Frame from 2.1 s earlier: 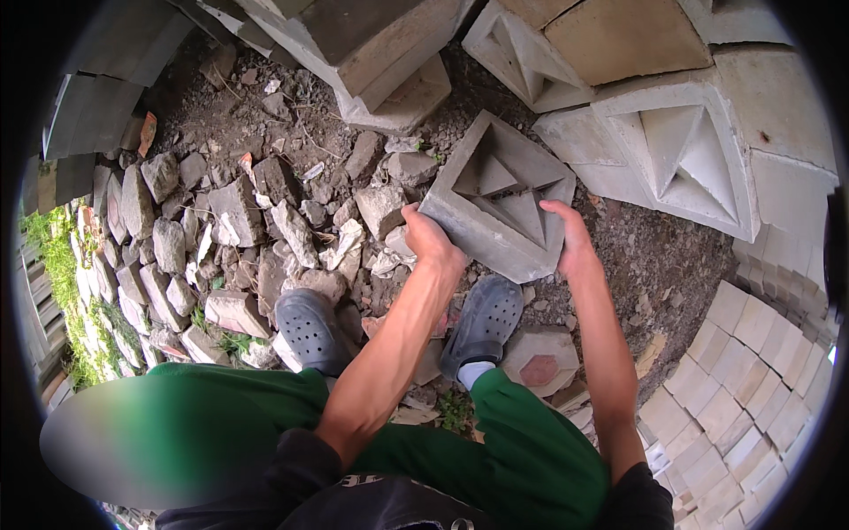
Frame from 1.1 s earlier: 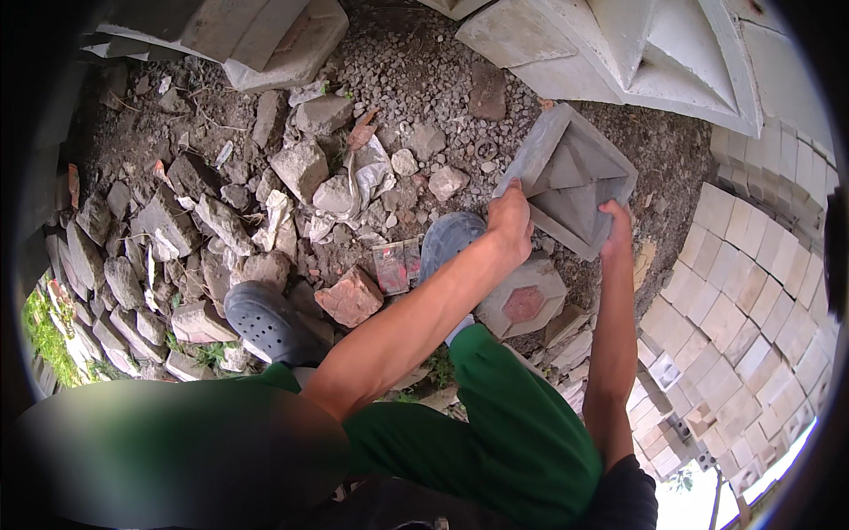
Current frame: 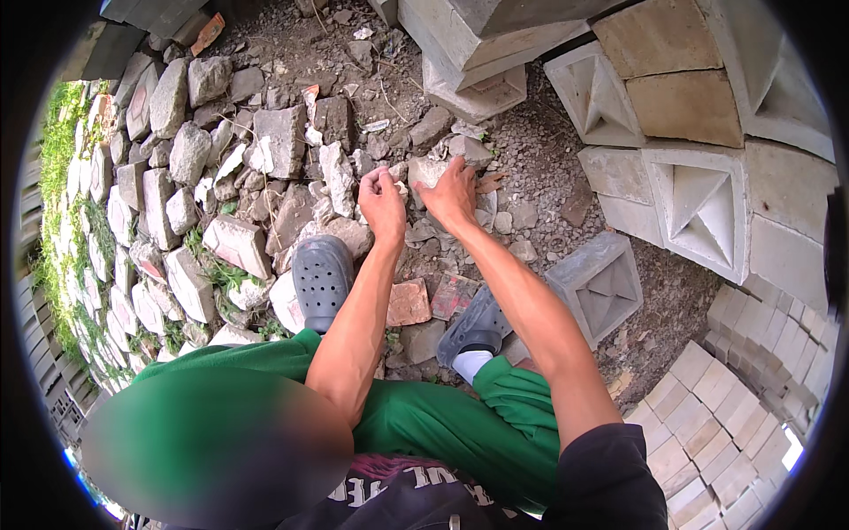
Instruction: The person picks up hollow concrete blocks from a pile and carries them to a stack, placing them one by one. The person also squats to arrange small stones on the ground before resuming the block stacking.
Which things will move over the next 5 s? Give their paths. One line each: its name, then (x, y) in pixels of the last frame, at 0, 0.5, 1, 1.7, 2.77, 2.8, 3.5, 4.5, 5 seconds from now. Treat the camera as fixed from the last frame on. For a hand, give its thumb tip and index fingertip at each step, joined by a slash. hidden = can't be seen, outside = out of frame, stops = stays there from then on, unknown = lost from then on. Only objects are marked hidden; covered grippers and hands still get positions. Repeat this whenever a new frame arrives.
pale angular concrete chunk: (427, 175) (445, 181) (542, 131) (535, 142) (452, 208) (453, 206) (437, 198) (484, 155) (432, 144)
flat rounded gray stone: (468, 148) (468, 148) (468, 148) (468, 148) (460, 150) (461, 150) (539, 136) (535, 153) (476, 148)
left hand: (386, 170)/(387, 169) (407, 163)/(398, 159) (540, 162)/(513, 121) (520, 168)/(506, 134) (439, 231)/(432, 171) (441, 236)/(437, 172) (424, 230)/(423, 170) (473, 192)/(460, 132) (430, 175)/(409, 119)
right hand: (420, 186)/(458, 165) (444, 195)/(479, 148) (547, 125)/(570, 115) (535, 159)/(553, 147) (459, 164)/(478, 139) (459, 164)/(478, 139) (547, 130)/(561, 118) (520, 170)/(548, 129) (482, 177)/(490, 137)

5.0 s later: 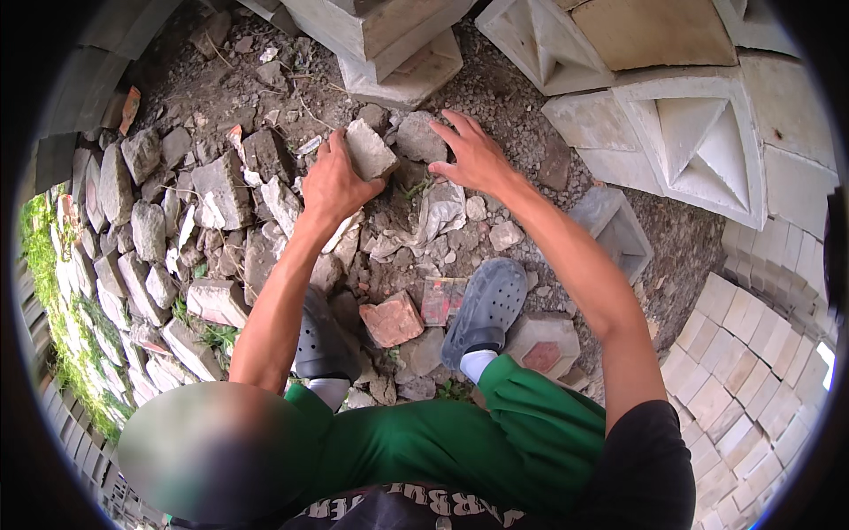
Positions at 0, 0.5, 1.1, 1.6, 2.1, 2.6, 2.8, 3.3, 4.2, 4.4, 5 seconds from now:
pale angular concrete chunk: (369, 150) (382, 157) (485, 126) (481, 123) (486, 122) (481, 126) (481, 126) (489, 120) (345, 207) (344, 209) (359, 217)
red brick piece: (391, 319) (391, 319) (391, 319) (391, 319) (391, 319) (391, 319) (391, 319) (391, 319) (391, 319) (389, 317) (498, 118)
left hand: (379, 183)/(339, 129) (385, 193)/(354, 134) (490, 167)/(455, 106) (471, 162)/(448, 119) (479, 163)/(456, 121) (438, 153)/(421, 133) (443, 149)/(422, 122) (489, 162)/(469, 97) (333, 241)/(329, 182) (332, 241)/(330, 187) (385, 191)/(375, 144)
right hand: (439, 166)/(435, 120) (445, 161)/(435, 126) (497, 125)/(503, 119) (491, 133)/(511, 122) (483, 137)/(516, 132) (496, 160)/(524, 113) (494, 202)/(517, 159) (507, 252)/(502, 217) (422, 335)/(384, 293) (426, 331)/(391, 289) (492, 156)/(529, 108)

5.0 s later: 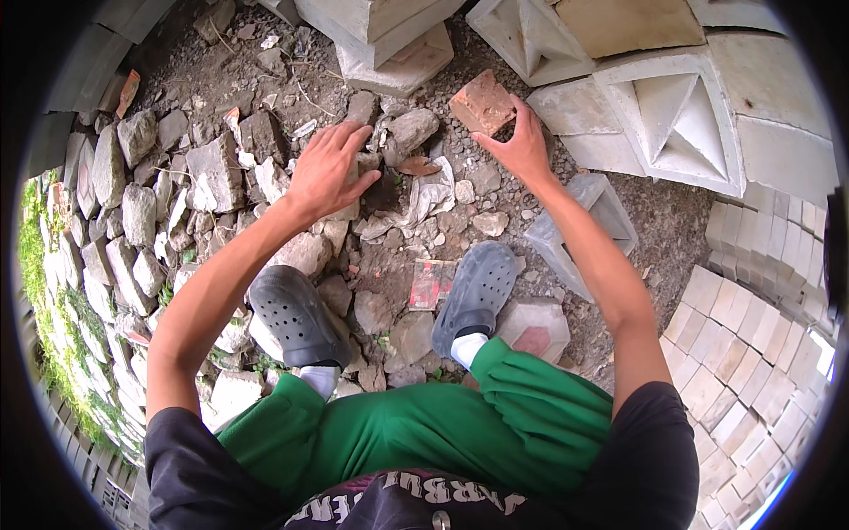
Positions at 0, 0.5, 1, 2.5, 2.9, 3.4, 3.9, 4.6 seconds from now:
pale angular concrete chunk: (350, 192) (327, 182) stops
left hand: (374, 172)/(366, 126) (414, 166)/(430, 140) (421, 157)/(415, 125) (418, 117)/(394, 114) (419, 113)/(394, 116) (411, 120)/(385, 127) (407, 133)/(391, 131) (396, 139)/(380, 121)
right hand: (477, 141)/(511, 96) (456, 130)/(494, 96) (465, 122)/(507, 89) (433, 121)/(434, 110) (430, 112)/(435, 110) (422, 120)/(428, 115) (423, 157)/(439, 112) (480, 232)/(485, 208)

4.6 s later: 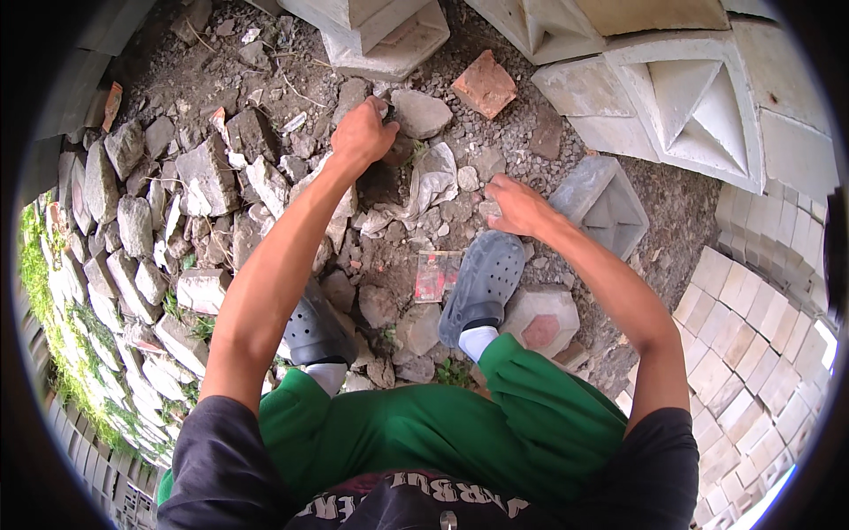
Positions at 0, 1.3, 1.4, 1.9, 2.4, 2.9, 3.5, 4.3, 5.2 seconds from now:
gray hollow concrete block: (601, 209) (601, 209) (601, 209) (601, 209) (601, 209) (601, 209) (601, 209) (604, 218) (486, 52)
small beige stone: (491, 208) (458, 184) (458, 185) (437, 112) (429, 83) (430, 83) (430, 83) (430, 83) hidden
small round pale stone: (467, 178) (467, 178) (467, 178) (467, 178) (467, 178) (464, 143) (421, 112) stops
left hand: (395, 126)/(377, 108) (397, 122)/(387, 98) (404, 123)/(391, 93) (417, 133)/(396, 92) (419, 133)/(405, 88) (418, 132)/(399, 88) (402, 121)/(413, 96) (578, 209)/(564, 176) (434, 27)/(413, 5)
right hand: (487, 220)/(492, 194) (459, 191)/(476, 174) (453, 186)/(466, 164) (444, 131)/(442, 97) (451, 88)/(445, 76) (462, 159)/(476, 133) (495, 151)/(508, 126) (610, 240)/(611, 242) (506, 83)/(529, 84)

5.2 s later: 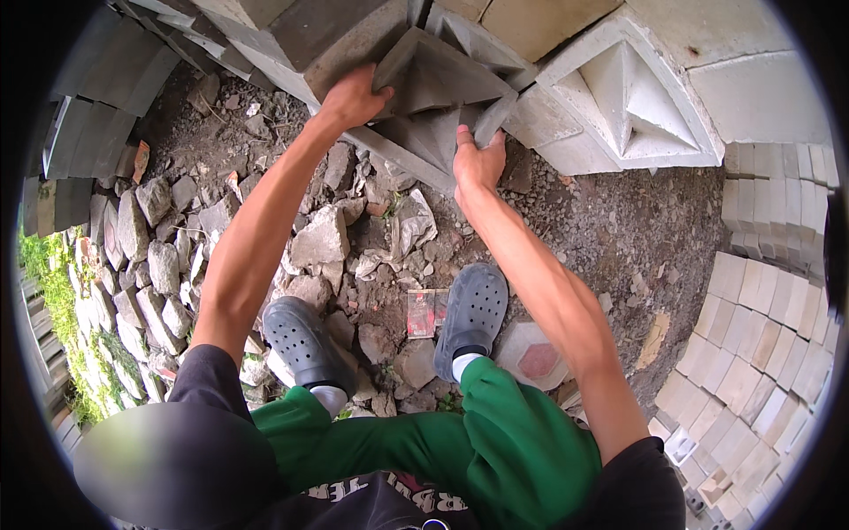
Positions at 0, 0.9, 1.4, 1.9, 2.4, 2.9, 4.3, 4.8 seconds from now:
pale angular concrete chunk: (320, 238) (320, 238) (320, 238) (320, 238) (320, 238) (320, 238) (423, 207) (421, 216)
left hand: (394, 90)/(377, 73) (364, 134)/(351, 125) (411, 130)/(355, 118) (382, 129)/(343, 115) (349, 206)/(336, 191) (354, 223)/(329, 199) (426, 230)/(400, 201) (415, 228)/(396, 203)
right hand: (464, 129)/(489, 126) (456, 114)/(487, 115) (450, 123)/(489, 112) (472, 119)/(487, 119) (463, 235)/(466, 224) (388, 217)/(387, 203) (435, 218)/(440, 212) (423, 223)/(441, 225)

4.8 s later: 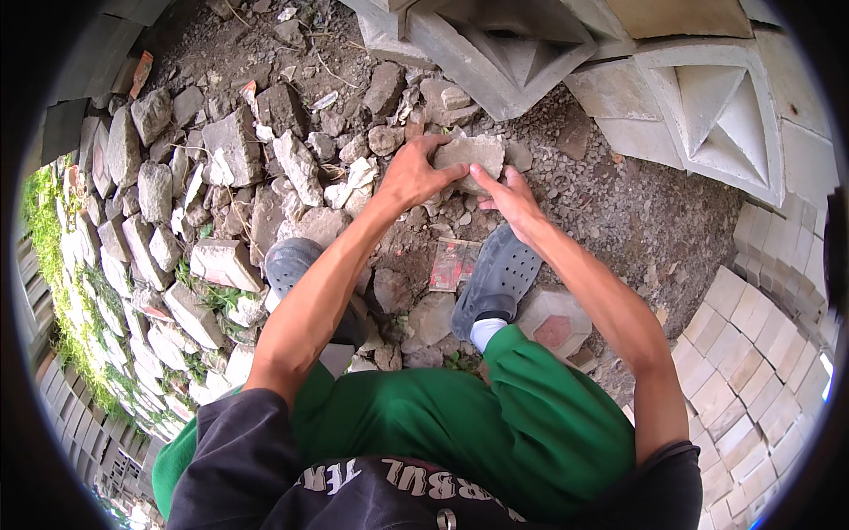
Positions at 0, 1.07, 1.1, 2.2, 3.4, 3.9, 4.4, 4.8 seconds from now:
pale angular concrete chunk: (471, 159) (375, 148) (374, 146) (406, 158) (392, 165) (405, 163) stops
left hand: (465, 171)/(443, 139) (314, 152)/(270, 149) (313, 150)/(270, 148) (398, 109)/(372, 88) (287, 99)/(280, 98) (239, 165)/(233, 173) (285, 160)/(280, 168) (311, 167)/(285, 165)
right hand: (473, 167)/(485, 172) (377, 156)/(395, 146) (377, 156)/(393, 146) (421, 172)/(424, 167) (419, 162)/(415, 141) (366, 194)/(352, 176) (354, 234)/(325, 209) (363, 242)/(336, 216)

